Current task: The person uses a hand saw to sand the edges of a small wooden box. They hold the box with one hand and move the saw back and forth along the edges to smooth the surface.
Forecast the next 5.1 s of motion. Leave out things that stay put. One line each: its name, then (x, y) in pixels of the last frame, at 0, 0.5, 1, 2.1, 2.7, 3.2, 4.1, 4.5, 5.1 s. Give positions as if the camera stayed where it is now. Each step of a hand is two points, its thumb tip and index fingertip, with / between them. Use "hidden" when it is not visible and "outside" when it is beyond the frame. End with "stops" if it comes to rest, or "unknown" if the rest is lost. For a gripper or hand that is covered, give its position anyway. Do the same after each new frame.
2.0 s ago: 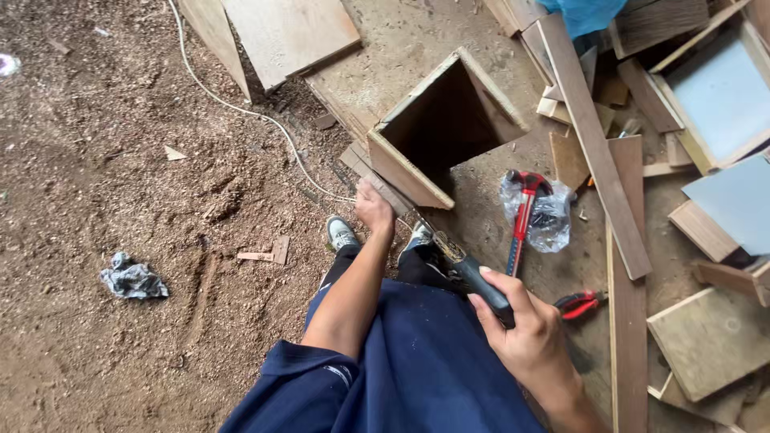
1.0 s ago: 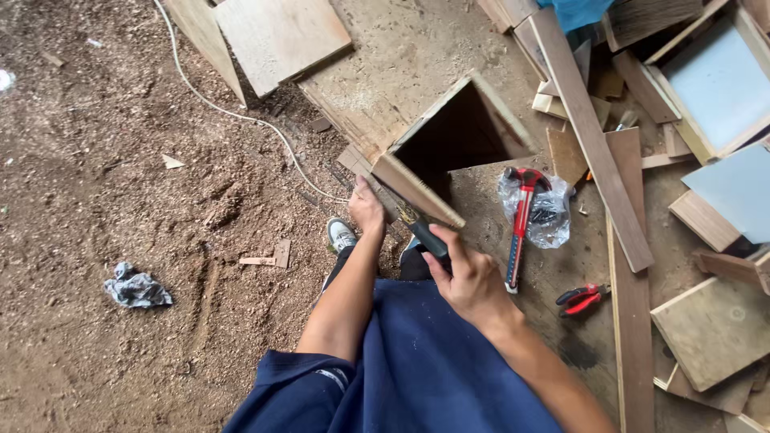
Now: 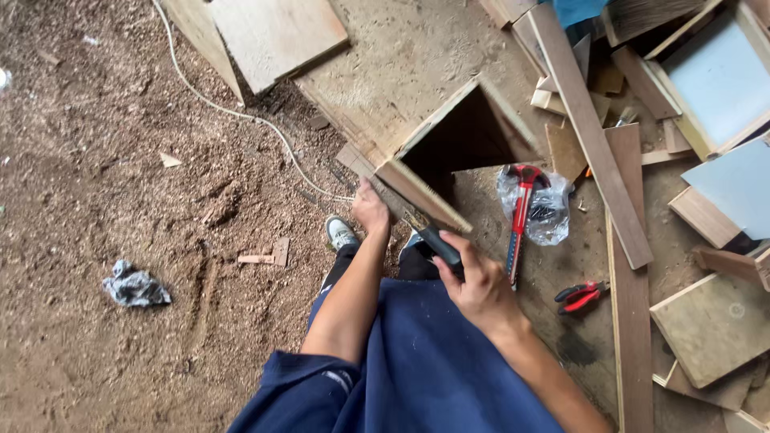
hand saw with dark handle: (411, 219) (423, 224) (457, 257) (448, 249) (418, 220) (426, 231) (456, 250) (414, 219) (407, 214)
small open wooden box: (455, 153) (453, 144) (450, 140) (440, 132) (468, 173) (460, 152) (443, 141) (446, 137) (440, 134)
right hand: (436, 257)/(446, 227) (448, 268)/(459, 241) (487, 312)/(502, 282) (478, 305)/(493, 274) (437, 263)/(447, 233) (450, 279)/(464, 249) (486, 304)/(504, 274) (435, 260)/(446, 237) (430, 253)/(442, 231)

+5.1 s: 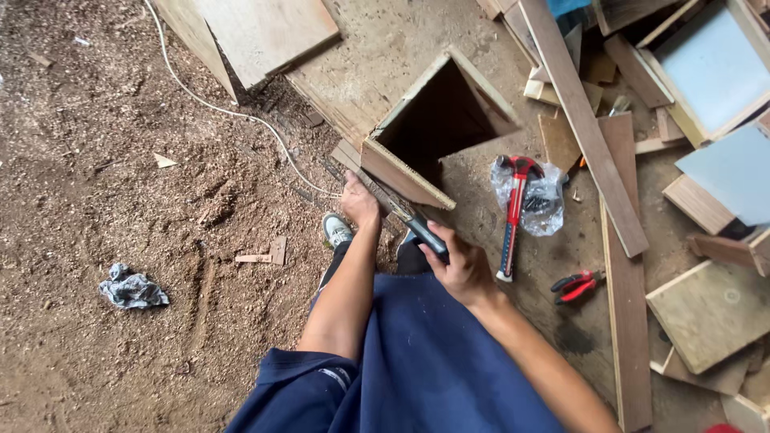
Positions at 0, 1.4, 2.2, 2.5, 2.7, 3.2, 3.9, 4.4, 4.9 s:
hand saw with dark handle: (399, 212) (447, 244) (416, 234) (435, 244) (435, 245) (451, 256) (427, 233) (446, 252) (439, 235)
small open wooden box: (434, 130) (433, 134) (437, 141) (435, 139) (435, 137) (438, 136) (433, 138) (435, 138) (440, 145)
right hand: (424, 251)/(435, 229) (475, 300)/(494, 263) (434, 277)/(449, 247) (462, 298)/(478, 259) (459, 296)/(476, 261) (480, 312)/(498, 279) (451, 272)/(465, 244) (475, 301)/(491, 268) (464, 284)/(480, 253)

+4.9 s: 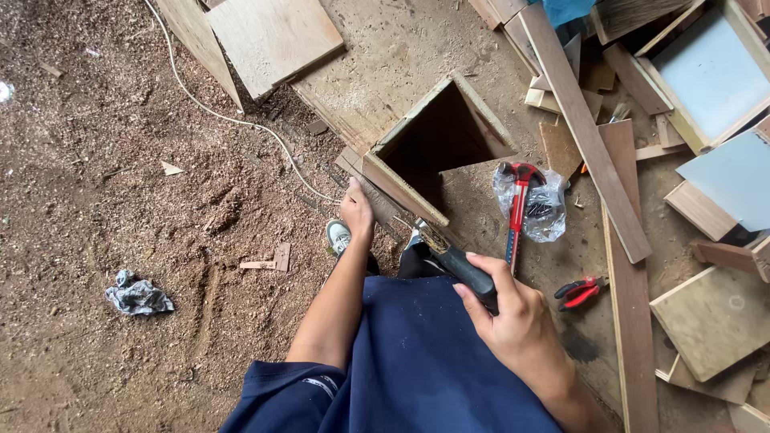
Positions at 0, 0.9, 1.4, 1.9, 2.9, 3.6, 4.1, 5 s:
hand saw with dark handle: (433, 239) (430, 239) (400, 215) (411, 221) (421, 239) (435, 266) (396, 219) (413, 224)
small open wooden box: (437, 149) (430, 147) (425, 149) (429, 142) (420, 138) (429, 136) (433, 132) (449, 149)
right hand: (459, 288)/(475, 257) (459, 294)/(470, 263) (419, 255)/(432, 236) (432, 260)/(445, 248) (445, 287)/(458, 271) (466, 324)/(478, 306) (421, 263)/(432, 250) (423, 254)/(434, 258)

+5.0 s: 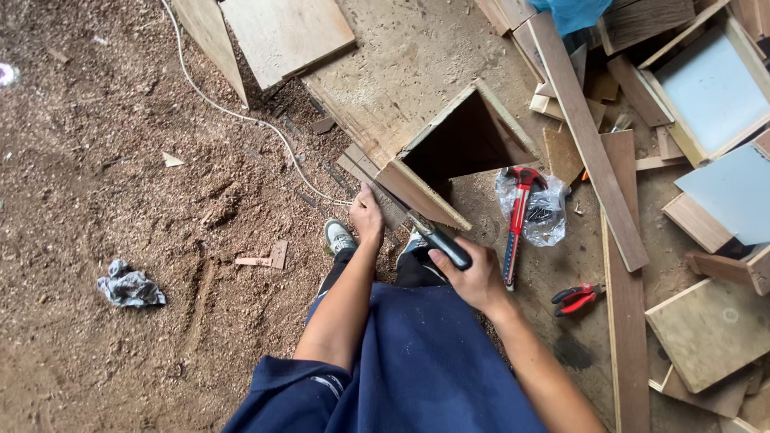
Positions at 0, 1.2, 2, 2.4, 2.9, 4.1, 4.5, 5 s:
hand saw with dark handle: (420, 224) (434, 240) (407, 225) (403, 216) (395, 210) (422, 225) (408, 217) (429, 237)
small open wooden box: (455, 154) (443, 146) (460, 167) (457, 164) (461, 163) (449, 145) (475, 172) (426, 119)
right hand: (429, 254)/(439, 259) (456, 289)/(464, 282) (421, 269)/(436, 266) (422, 259)/(429, 232) (407, 249)/(411, 224) (445, 263)/(451, 264) (425, 261)/(436, 253) (452, 270)/(461, 267)

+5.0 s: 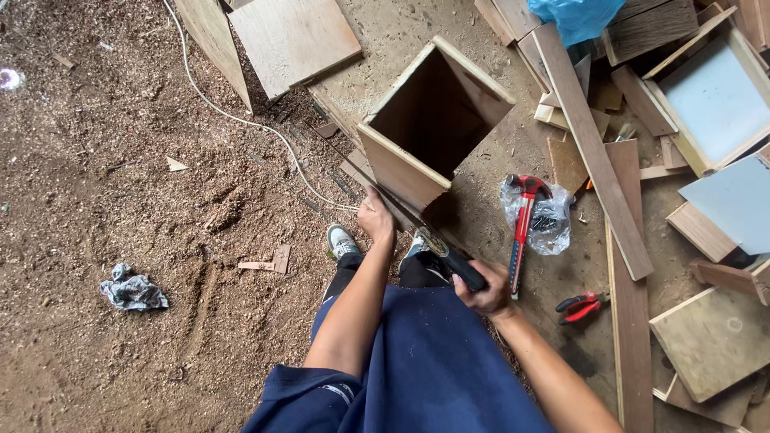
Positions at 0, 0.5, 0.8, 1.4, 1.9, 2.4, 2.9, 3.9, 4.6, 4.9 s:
hand saw with dark handle: (433, 242) (433, 231) (432, 243) (443, 240) (432, 238) (444, 245) (433, 229) (447, 243) (426, 227) (429, 235)
small open wooden box: (430, 125) (447, 136) (458, 147) (460, 150) (456, 154) (455, 140) (454, 131) (460, 146) (444, 126) (436, 117)
left hand: (368, 189)/(382, 206) (369, 186)/(381, 204) (370, 185)/(380, 200) (370, 185)/(380, 203) (367, 184)/(376, 198) (365, 181)/(373, 204) (371, 188)/(384, 205) (375, 187)/(382, 201) (366, 180)/(370, 182) (364, 178)/(370, 188)
right hand: (455, 275)/(464, 272) (457, 267)/(465, 265) (458, 284)/(467, 283) (470, 283)/(476, 285) (457, 276)/(467, 277) (462, 283)/(476, 282) (453, 272)/(470, 270) (468, 279)/(479, 278) (442, 259)/(454, 256) (453, 274)/(467, 277)

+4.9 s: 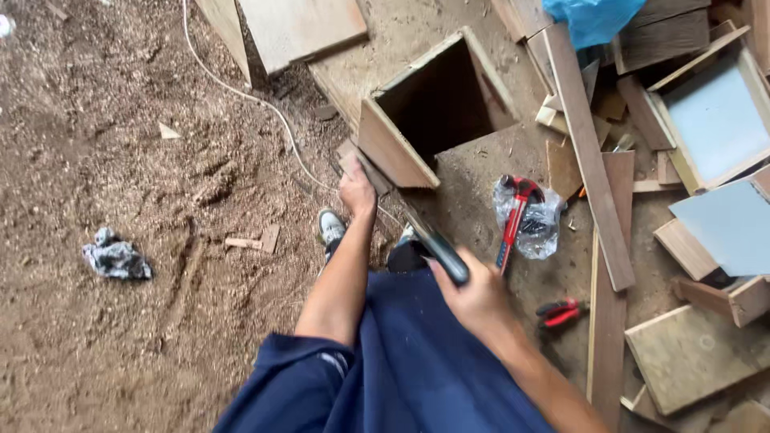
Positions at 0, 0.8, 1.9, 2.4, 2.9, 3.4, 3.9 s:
hand saw with dark handle: (416, 226) (424, 240) (438, 254) (403, 218) (387, 192) (394, 198) (432, 241)
small open wooden box: (433, 112) (437, 128) (442, 125) (431, 131) (427, 122) (431, 119) (435, 120)
left hand: (356, 167)/(362, 178) (358, 172)/(369, 195) stops
right hand: (437, 267)/(451, 272) (434, 272)/(445, 271) (454, 294)/(468, 298) (414, 254)/(427, 257) (395, 223)/(404, 227) (404, 233)/(417, 234) (445, 279)/(461, 284)

